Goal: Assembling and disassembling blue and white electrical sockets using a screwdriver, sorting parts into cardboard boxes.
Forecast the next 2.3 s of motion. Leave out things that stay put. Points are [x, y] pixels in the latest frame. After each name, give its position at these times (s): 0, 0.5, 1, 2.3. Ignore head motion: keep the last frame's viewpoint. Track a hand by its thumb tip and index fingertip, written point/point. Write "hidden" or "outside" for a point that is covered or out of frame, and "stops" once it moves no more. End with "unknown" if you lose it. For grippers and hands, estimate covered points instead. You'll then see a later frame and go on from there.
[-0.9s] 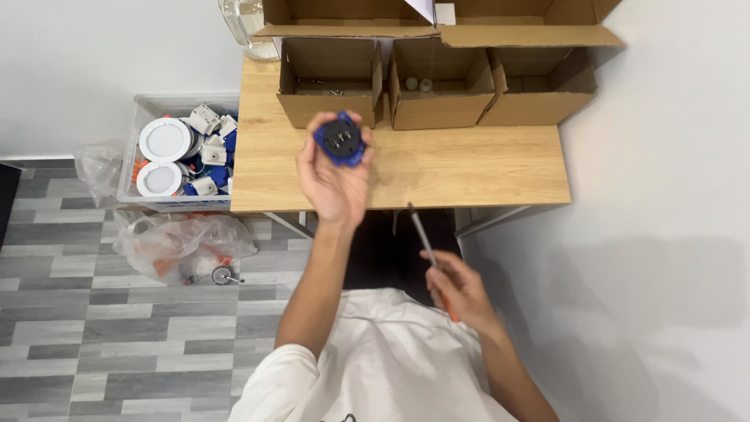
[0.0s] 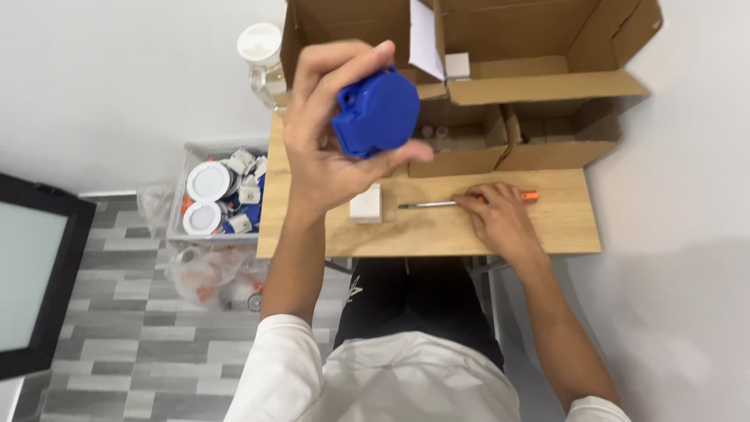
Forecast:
blue round electrical socket: [377, 113] [395, 43] [413, 43] [416, 51]
orange-handled screwdriver: [471, 200] [460, 184] stops
left hand: [428, 160]/[380, 53] outside/[447, 9] outside outside
right hand: [469, 209]/[454, 200] [443, 112]/[465, 41] [414, 56]/[418, 7] [408, 79]/[436, 14]

